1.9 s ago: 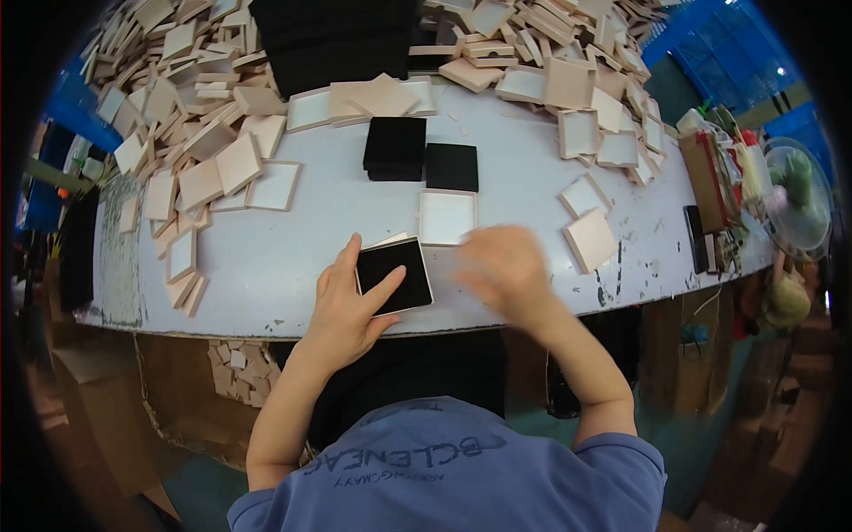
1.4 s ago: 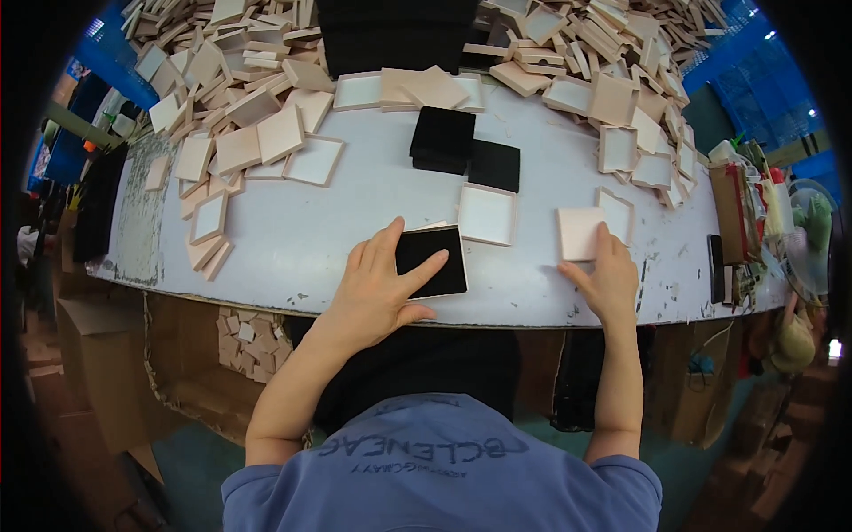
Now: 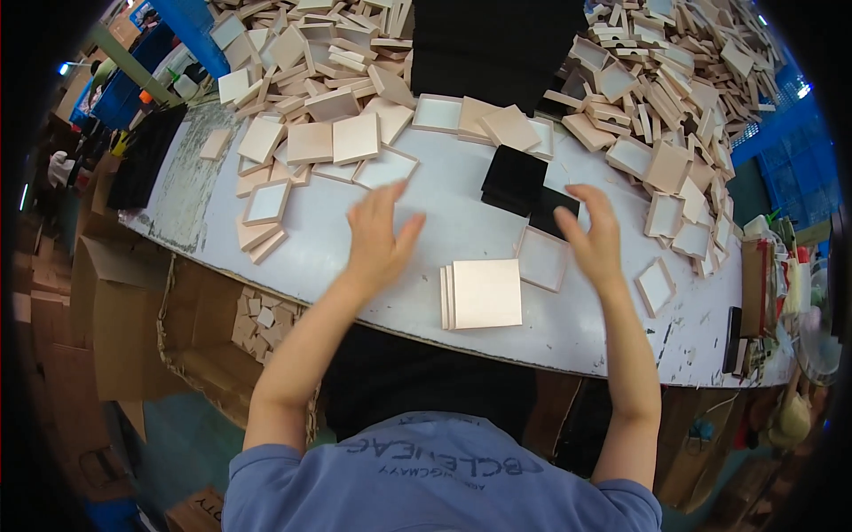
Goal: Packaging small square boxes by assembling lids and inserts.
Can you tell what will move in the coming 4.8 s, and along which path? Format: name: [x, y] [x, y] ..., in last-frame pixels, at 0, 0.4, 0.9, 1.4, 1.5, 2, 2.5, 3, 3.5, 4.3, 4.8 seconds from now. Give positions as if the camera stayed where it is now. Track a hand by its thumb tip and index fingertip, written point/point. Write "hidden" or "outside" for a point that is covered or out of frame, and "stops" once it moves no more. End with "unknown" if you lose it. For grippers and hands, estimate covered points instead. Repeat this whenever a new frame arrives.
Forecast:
pink box base, white inside: [387, 168] [450, 218] [491, 294] [490, 296] [491, 296] [492, 305] hidden hidden hidden hidden hidden
black square foam insert: [552, 213] [552, 212] [529, 250] [488, 296] [487, 297] [485, 303] hidden hidden hidden hidden hidden
pink box lid: [654, 286] [654, 286] [654, 286] [654, 286] [654, 286] [536, 276] [488, 290] [491, 301] [489, 296] hidden hidden
pink box base, white inside: [355, 137] [355, 137] [355, 137] [355, 137] [355, 137] [355, 137] [355, 137] [355, 137] [352, 139] [483, 296] [497, 293]
black square foam insert: hidden hidden [553, 223] [553, 223] [553, 223] [553, 223] [553, 223] [553, 223] [549, 222] [511, 270] [495, 294]
left hand: [427, 237]/[409, 194] [430, 269]/[426, 261] [477, 335]/[473, 287] [470, 336]/[483, 272] [467, 336]/[484, 275] [478, 337]/[489, 266] [481, 337]/[453, 242] [479, 337]/[491, 266] [393, 157]/[385, 112] [479, 337]/[475, 247] [479, 336]/[498, 278]
right hand: [554, 223]/[565, 192] [559, 217]/[568, 195] [561, 276]/[562, 270] [545, 302]/[550, 284] [609, 276]/[622, 266] [582, 252]/[569, 255] [496, 331]/[501, 241] [495, 343]/[494, 275] [566, 233]/[571, 198] [525, 308]/[523, 293] [636, 213]/[637, 206]

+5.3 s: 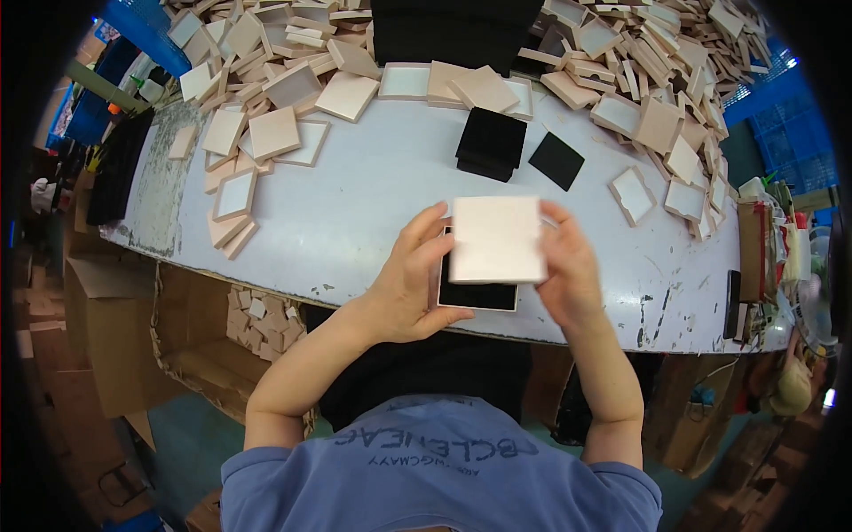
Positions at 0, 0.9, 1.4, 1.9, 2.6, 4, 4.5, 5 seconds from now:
pink box lid: [497, 239] [477, 265] [480, 271] [229, 327] hidden hidden hidden hidden
pink box base, white inside: [234, 194] [234, 194] [234, 194] [234, 194] [241, 191] [459, 284] [427, 296] [421, 303]
black square foam insert: [556, 161] [556, 161] [556, 161] [556, 161] [556, 157] [460, 282] [426, 302] hidden
pink box lid: [631, 196] [631, 196] [631, 196] [631, 196] [631, 196] [631, 194] [429, 260] [420, 274]
left hand: [468, 315]/[460, 242] [469, 301]/[486, 229] [466, 296]/[471, 248] [255, 341]/[227, 330] [239, 217]/[237, 210] [456, 318]/[459, 267] [431, 320]/[389, 246] [427, 312]/[388, 248]
right hand: [547, 232]/[547, 198] [496, 289]/[493, 238] [502, 297]/[521, 217] [510, 270]/[527, 211] [561, 171]/[573, 142] [623, 212]/[628, 213] [451, 228]/[448, 227] [441, 322]/[425, 247]

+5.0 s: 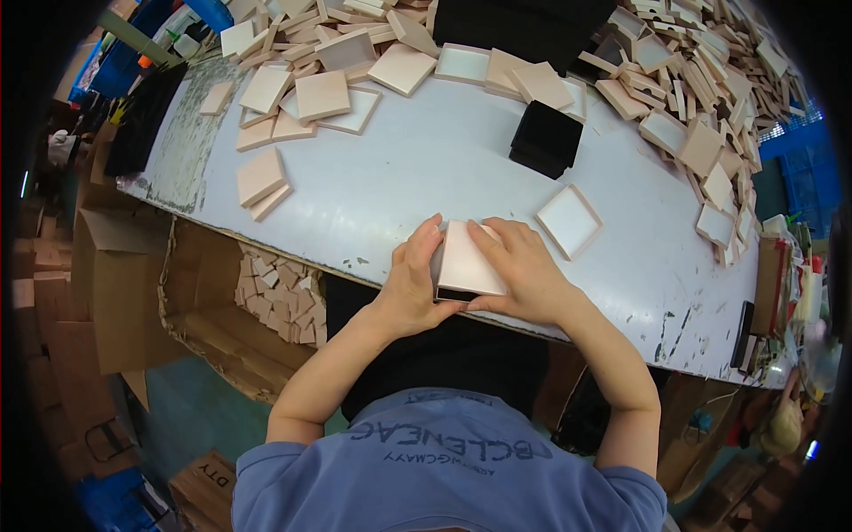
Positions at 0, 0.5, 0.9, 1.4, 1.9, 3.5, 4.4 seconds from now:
pink box lid: [471, 259] [468, 276] [481, 282] [481, 282] hidden hidden hidden
pink box base, white inside: [261, 176] [261, 176] [270, 173] [468, 239] [483, 262] [479, 256] hidden
black square foam insert: [549, 134] [549, 134] [543, 134] [595, 125] [483, 259] [469, 245] hidden
pink box lid: hidden hidden hidden hidden hidden [537, 188] [431, 220]
left hand: [459, 300]/[434, 229] [461, 301]/[455, 223] [288, 186]/[268, 144] [458, 281]/[448, 215] [476, 305]/[469, 211] [446, 277]/[477, 260] [453, 283]/[458, 211]
right hand: [474, 312]/[469, 234] [484, 316]/[473, 250] [551, 155]/[557, 126] [601, 156]/[600, 147] [503, 293]/[492, 279] [538, 241]/[574, 193] [430, 273]/[426, 230]

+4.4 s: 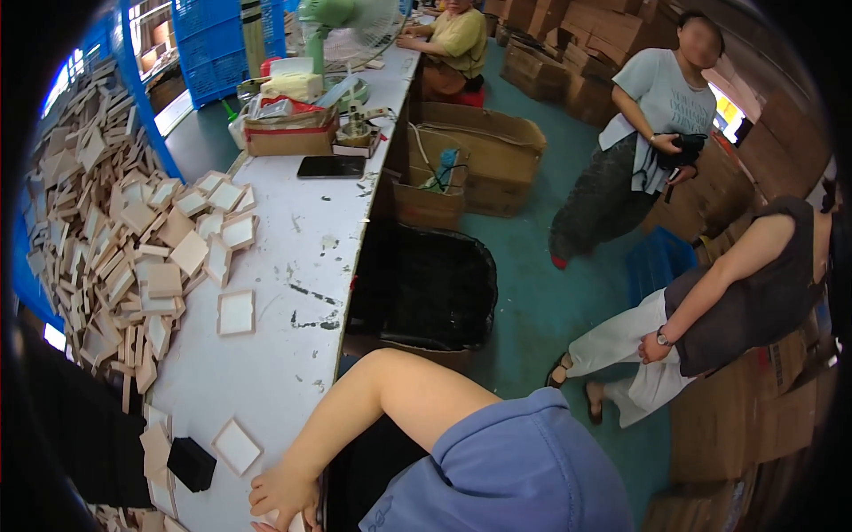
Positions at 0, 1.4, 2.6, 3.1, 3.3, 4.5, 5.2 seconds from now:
pink box lid: [282, 520] [277, 466] hidden hidden hidden hidden hidden
pink box base, white inside: hidden outside [254, 522] [263, 514] [256, 529] hidden hidden
black square foam insert: [190, 463] [193, 447] [273, 502] [276, 496] [277, 506] hidden hidden
pink box lid: [236, 313] [236, 313] [236, 313] [240, 470] [249, 478] [276, 477] hidden
pink box base, white inside: outside outside outside outside outside outside [257, 531]
black square foam insert: hidden hidden [186, 479] [186, 479] [186, 479] [193, 471] [163, 476]
left hand: [313, 522]/[259, 522] outside [306, 507]/[255, 505] [307, 499]/[274, 493] [305, 502]/[254, 520] outside [306, 510]/[260, 511]
right hand: [317, 528]/outside [199, 445]/[188, 437] [229, 381]/[217, 370] [230, 435]/[236, 441] [247, 457]/[250, 459] [205, 462]/[184, 455] [181, 451]/[178, 451]

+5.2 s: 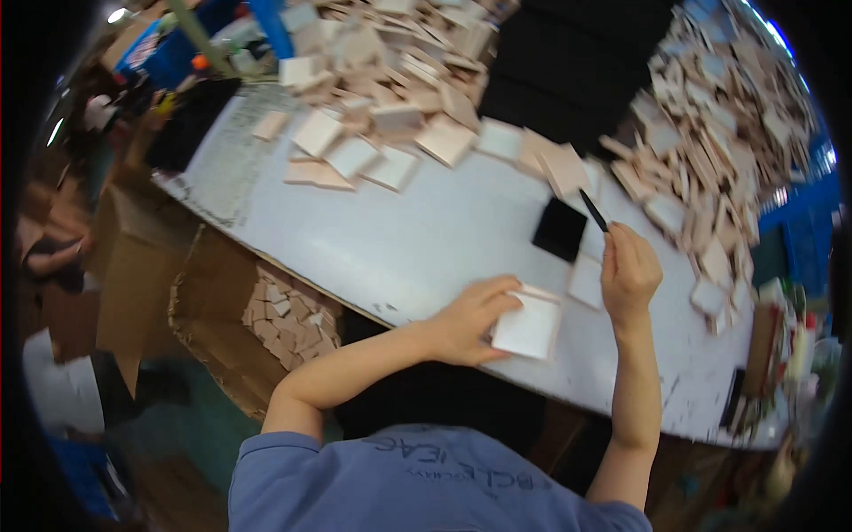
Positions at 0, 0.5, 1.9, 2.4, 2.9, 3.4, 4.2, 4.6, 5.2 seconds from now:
black square foam insert: [594, 211] [528, 323] hidden hidden hidden hidden hidden hidden hidden
pink box base, white inside: [353, 157] [353, 157] [353, 157] [353, 157] [379, 156] [552, 313] [546, 332] [540, 327] [544, 320]
black square foam insert: [560, 227] [560, 227] [560, 227] [560, 227] [567, 237] [562, 222] [622, 211] [548, 318] [532, 323]
left hand: [504, 357]/[522, 310] [503, 355]/[519, 280] [529, 348]/[556, 286] [525, 357]/[553, 294] [393, 170]/[377, 155] [528, 322]/[516, 303] [540, 356]/[545, 318] [540, 354]/[546, 270] [511, 360]/[541, 307]
right hand: [603, 241]/[606, 238] [538, 339]/[543, 329] [557, 340]/[563, 288] [596, 289]/[596, 251] [572, 247]/[577, 211] [575, 230]/[576, 212] [636, 227]/[636, 216] [561, 341]/[547, 332] [580, 330]/[590, 301]

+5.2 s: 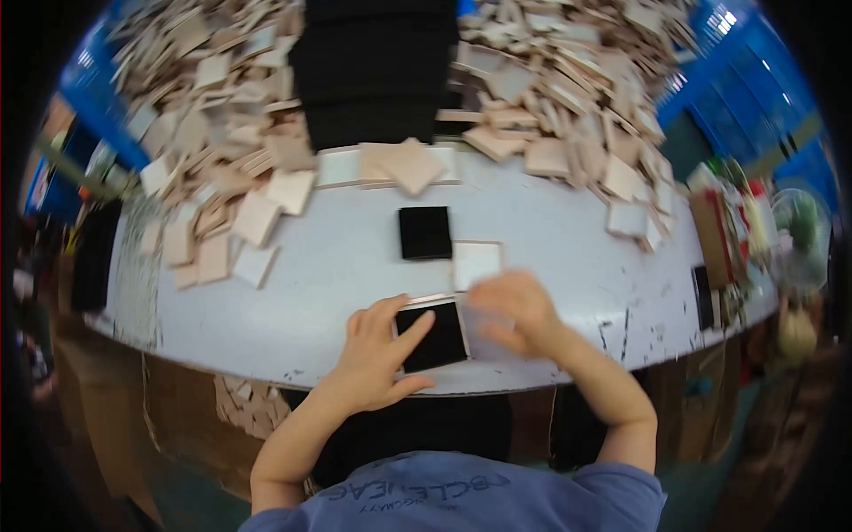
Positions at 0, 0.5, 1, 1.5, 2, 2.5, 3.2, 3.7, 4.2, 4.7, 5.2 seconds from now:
pink box lid: [627, 218] [627, 229] [535, 292] [535, 292] [531, 290] [425, 319] [441, 316] [368, 348] hidden hidden hidden
bunch of pink box halves: hidden hidden hidden hidden hidden hidden [178, 247] [178, 247] [178, 247] [206, 226] [274, 241]
left hand: [428, 377]/[430, 318] [430, 369]/[451, 344] [434, 369]/[455, 336] [436, 373]/[441, 320] [432, 372]/[450, 331] [437, 360]/[405, 301] [437, 358]/[435, 302] [390, 373]/[341, 348] [224, 348]/[187, 346] [240, 222]/[200, 217] [312, 250]/[261, 224]
right hand: [487, 320]/[482, 289] [621, 245]/[633, 228] [545, 256]/[555, 241] [444, 321]/[451, 311] [530, 327]/[541, 261] [444, 359]/[433, 292] [462, 352]/[442, 302] [462, 337]/[449, 280] [463, 273]/[445, 237] [464, 271]/[454, 228] [432, 235]/[427, 202]

